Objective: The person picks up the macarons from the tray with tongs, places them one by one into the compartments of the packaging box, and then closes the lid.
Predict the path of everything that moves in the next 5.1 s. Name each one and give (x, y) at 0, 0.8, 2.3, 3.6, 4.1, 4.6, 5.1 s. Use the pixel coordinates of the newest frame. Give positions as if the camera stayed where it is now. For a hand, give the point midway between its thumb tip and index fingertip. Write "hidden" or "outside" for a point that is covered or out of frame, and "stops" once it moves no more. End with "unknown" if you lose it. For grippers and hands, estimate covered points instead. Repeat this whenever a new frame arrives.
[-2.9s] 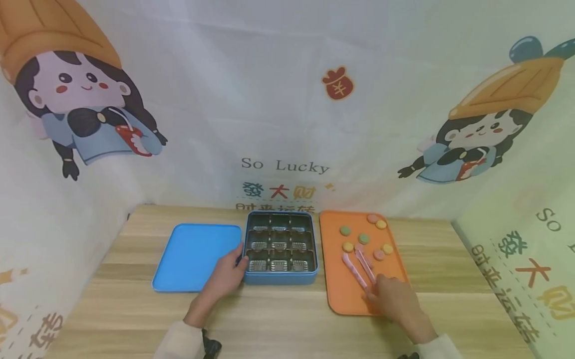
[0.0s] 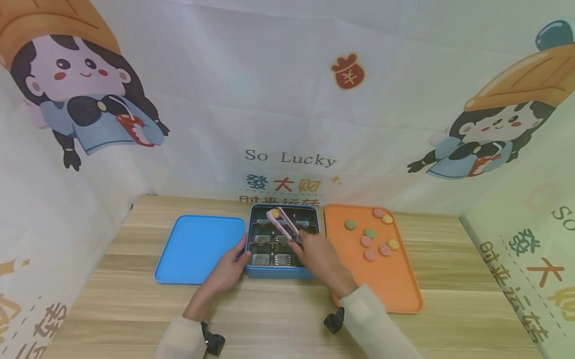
pink tongs: (286, 226) (279, 227) (355, 228) (356, 232) (335, 222) (311, 222) (301, 225)
yellow macaron: (274, 213) (267, 217) (265, 223) stops
green macaron: (350, 224) (350, 224) (350, 224) (348, 220) (327, 208) (302, 209) (292, 213)
right hand: (288, 240) (281, 240) (349, 241) (351, 243) (332, 235) (311, 234) (303, 235)

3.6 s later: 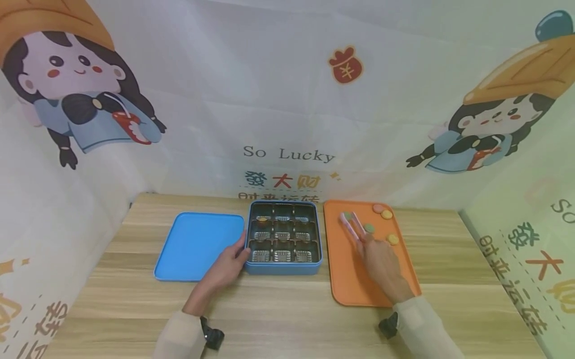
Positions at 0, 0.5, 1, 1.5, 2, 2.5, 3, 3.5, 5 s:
pink tongs: (355, 228) (334, 218) (310, 219) (301, 221) (299, 223) (324, 219) (357, 236) (375, 249) (356, 236)
green macaron: (348, 216) (326, 204) (301, 206) (291, 209) (287, 215) (284, 219) stops
pink macaron: (366, 236) (366, 236) (366, 236) (366, 236) (366, 236) (366, 236) (366, 236) (366, 236) (348, 223)
right hand: (351, 239) (332, 231) (311, 230) (302, 232) (301, 233) (323, 230) (353, 246) (370, 257) (352, 248)

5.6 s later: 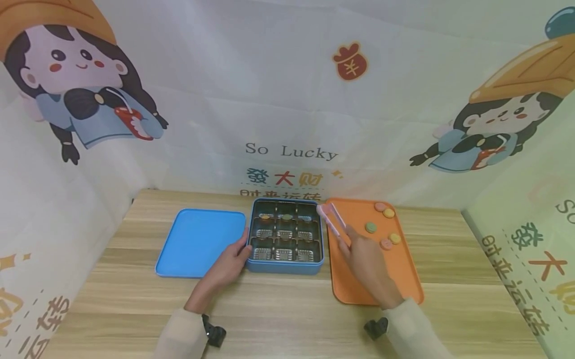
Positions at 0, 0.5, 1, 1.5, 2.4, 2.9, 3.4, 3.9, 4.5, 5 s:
pink tongs: (335, 222) (319, 222) (317, 222) (328, 223) (374, 234) (380, 239) (380, 239) (376, 237) (362, 232) (351, 231)
pink macaron: (326, 208) (310, 211) (308, 212) (305, 217) stops
green macaron: (370, 227) (370, 227) (370, 227) (370, 227) (370, 227) (370, 227) (372, 226) (368, 224) (353, 218) (341, 217)
right hand: (331, 231) (319, 232) (317, 232) (327, 231) (367, 244) (374, 246) (374, 247) (370, 247) (358, 241) (348, 240)

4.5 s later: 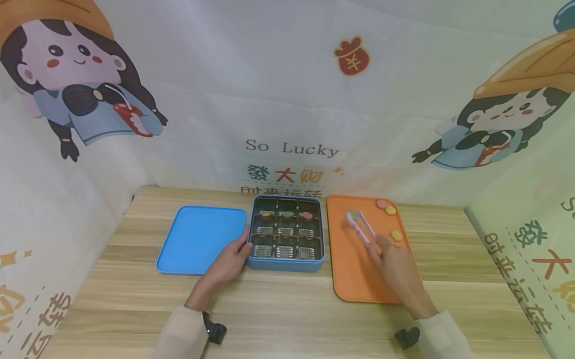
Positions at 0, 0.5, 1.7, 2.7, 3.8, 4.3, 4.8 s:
pink tongs: (363, 229) (352, 229) (326, 238) (322, 239) (362, 234) (382, 250) (384, 256)
green macaron: (354, 215) (342, 215) (313, 224) (309, 226) (307, 233) stops
right hand: (359, 239) (349, 238) (327, 246) (324, 245) (358, 244) (378, 261) (382, 267)

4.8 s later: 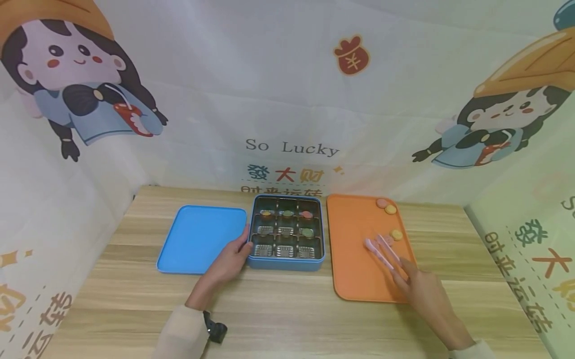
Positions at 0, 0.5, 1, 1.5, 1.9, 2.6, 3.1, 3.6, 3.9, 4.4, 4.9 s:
pink tongs: (385, 255) (385, 257) (377, 248) (364, 239) (348, 233) (324, 227) (312, 231) (305, 235) (303, 236) (311, 233) (345, 229)
pink macaron: (373, 244) (373, 245) (366, 236) (353, 227) (337, 221) (313, 215) (300, 219) (293, 223) (290, 227) (287, 231) (287, 231)
right hand: (382, 266) (381, 266) (372, 258) (360, 248) (347, 243) (325, 236) (314, 239) (307, 242) (306, 243) (314, 238) (345, 240)

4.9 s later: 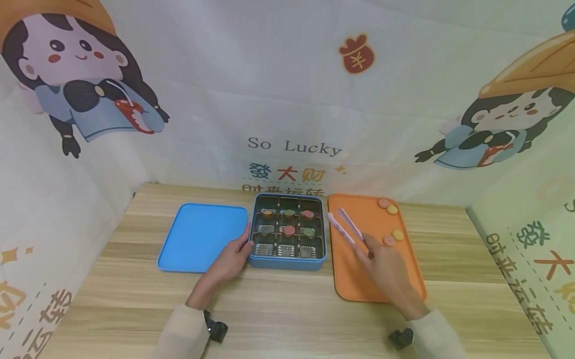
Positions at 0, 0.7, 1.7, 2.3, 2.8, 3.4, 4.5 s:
pink tongs: (347, 229) (387, 246) (401, 254) (389, 244) (362, 233) (334, 231) (291, 237)
pink macaron: (389, 240) (389, 240) (390, 241) (378, 230) (353, 220) (323, 217) (277, 225)
right hand: (346, 239) (383, 255) (397, 262) (384, 252) (361, 245) (335, 243) (295, 241)

